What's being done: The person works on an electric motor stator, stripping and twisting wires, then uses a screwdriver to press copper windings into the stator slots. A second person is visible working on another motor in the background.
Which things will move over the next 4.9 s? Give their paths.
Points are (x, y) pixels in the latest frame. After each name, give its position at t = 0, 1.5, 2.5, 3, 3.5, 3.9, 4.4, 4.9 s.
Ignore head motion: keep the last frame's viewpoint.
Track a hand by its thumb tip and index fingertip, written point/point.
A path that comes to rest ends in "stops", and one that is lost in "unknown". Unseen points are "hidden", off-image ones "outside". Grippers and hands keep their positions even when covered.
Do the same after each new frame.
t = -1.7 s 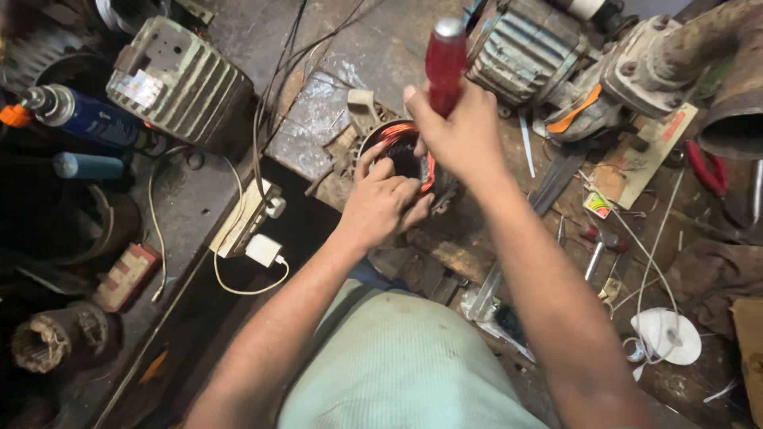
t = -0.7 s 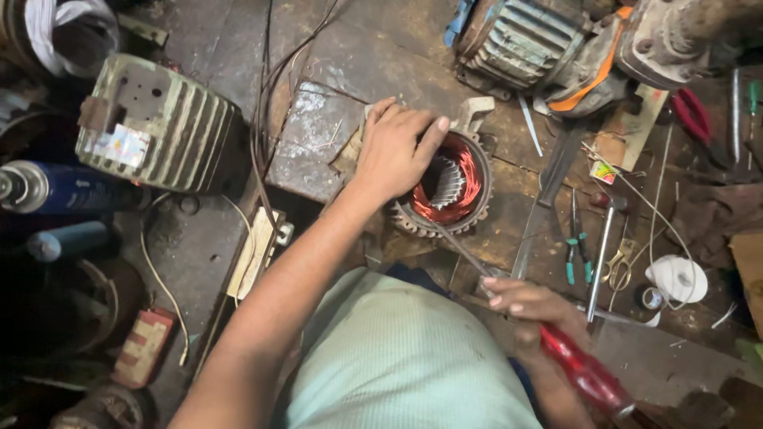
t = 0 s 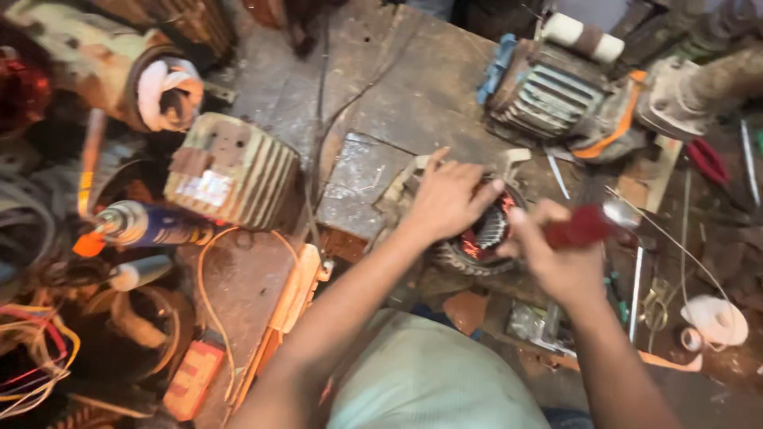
red-handled screwdriver: (560, 232) (614, 268) (614, 265) (614, 269) (653, 317) (602, 338) (592, 364) (563, 393)
left hand: (497, 184)/(481, 178) (492, 184)/(478, 174) (491, 185)/(486, 169) (491, 186)/(485, 171) (488, 184)/(483, 171) (488, 182)/(481, 170) (486, 177)/(487, 163) (468, 247)/(469, 232)
right hand: (515, 214)/(524, 239) (576, 237)/(565, 256) (580, 233)/(570, 254) (579, 236)/(569, 256) (617, 274)/(602, 294) (568, 300)/(561, 309) (569, 336)/(561, 333) (546, 367)/(542, 359)

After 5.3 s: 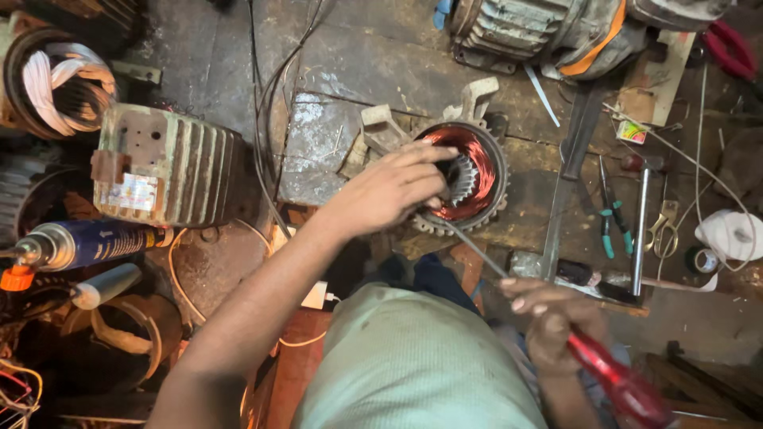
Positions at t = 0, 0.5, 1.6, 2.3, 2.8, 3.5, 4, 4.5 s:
red-handled screwdriver: (575, 342) (527, 337) (546, 180) (605, 314) (549, 120) (745, 197) (694, 102) (635, 67)
small motor stator with copper windings: (455, 174) (454, 173) (448, 175) (456, 175) (447, 166) (456, 171) (452, 168) (447, 156)
left hand: (432, 202)/(433, 190) (423, 195)/(429, 185) (432, 197)/(431, 188) (466, 223)/(457, 210) (461, 209)/(442, 201) (453, 212)/(437, 186) (442, 221)/(444, 199) (450, 165)/(428, 134)
right hand: (555, 329)/(541, 311) (493, 335)/(500, 306) (474, 174)/(493, 186) (584, 321)/(570, 292) (501, 139)/(517, 158) (739, 197)/(685, 191) (725, 108)/(724, 112) (739, 85)/(674, 18)

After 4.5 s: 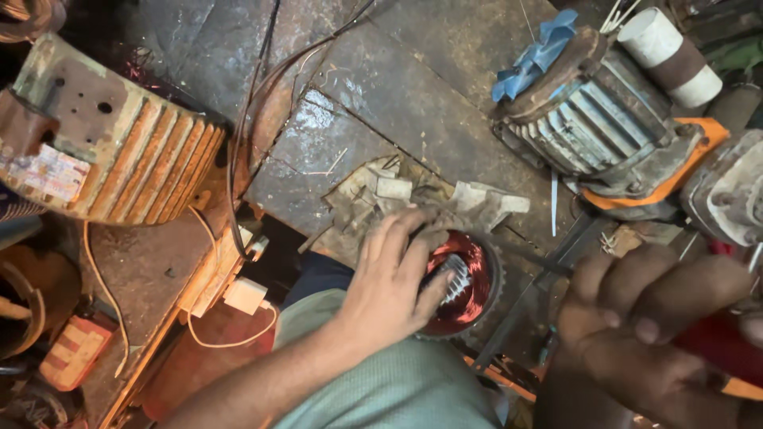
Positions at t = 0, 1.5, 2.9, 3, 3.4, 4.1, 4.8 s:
red-handled screwdriver: (680, 328) (638, 195) (553, 112) (592, 206) (515, 145) (489, 320) (542, 91)
left hand: (446, 277)/(439, 236) (429, 278)/(435, 245) (431, 284)/(415, 217) (436, 283)/(414, 219) (435, 282)/(416, 233) (446, 291)/(424, 231) (433, 276)/(431, 230)
right hand: outside/(747, 318) (727, 197)/(669, 184) (649, 99)/(561, 116) (672, 198)/(599, 179) (600, 153)/(512, 153) (529, 397)/(542, 398) (641, 54)/(554, 112)

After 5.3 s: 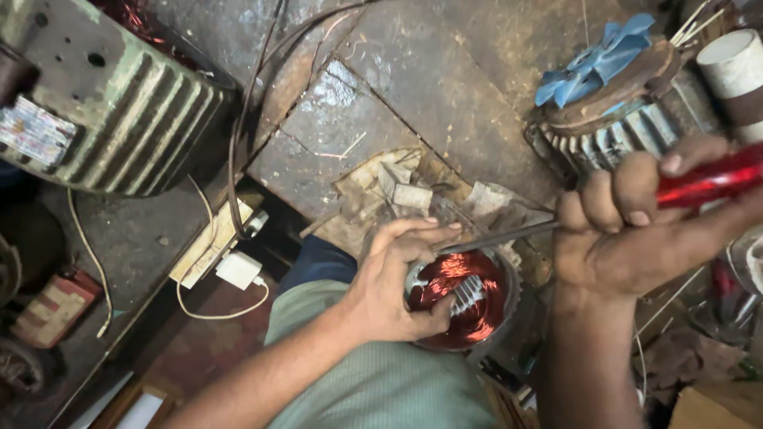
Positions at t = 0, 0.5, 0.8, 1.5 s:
red-handled screwdriver: (644, 197) (635, 245) (623, 284) (592, 389)
right hand: outside/(667, 202) (746, 290)/(656, 241) (715, 340)/(640, 287) (650, 428)/(597, 371)

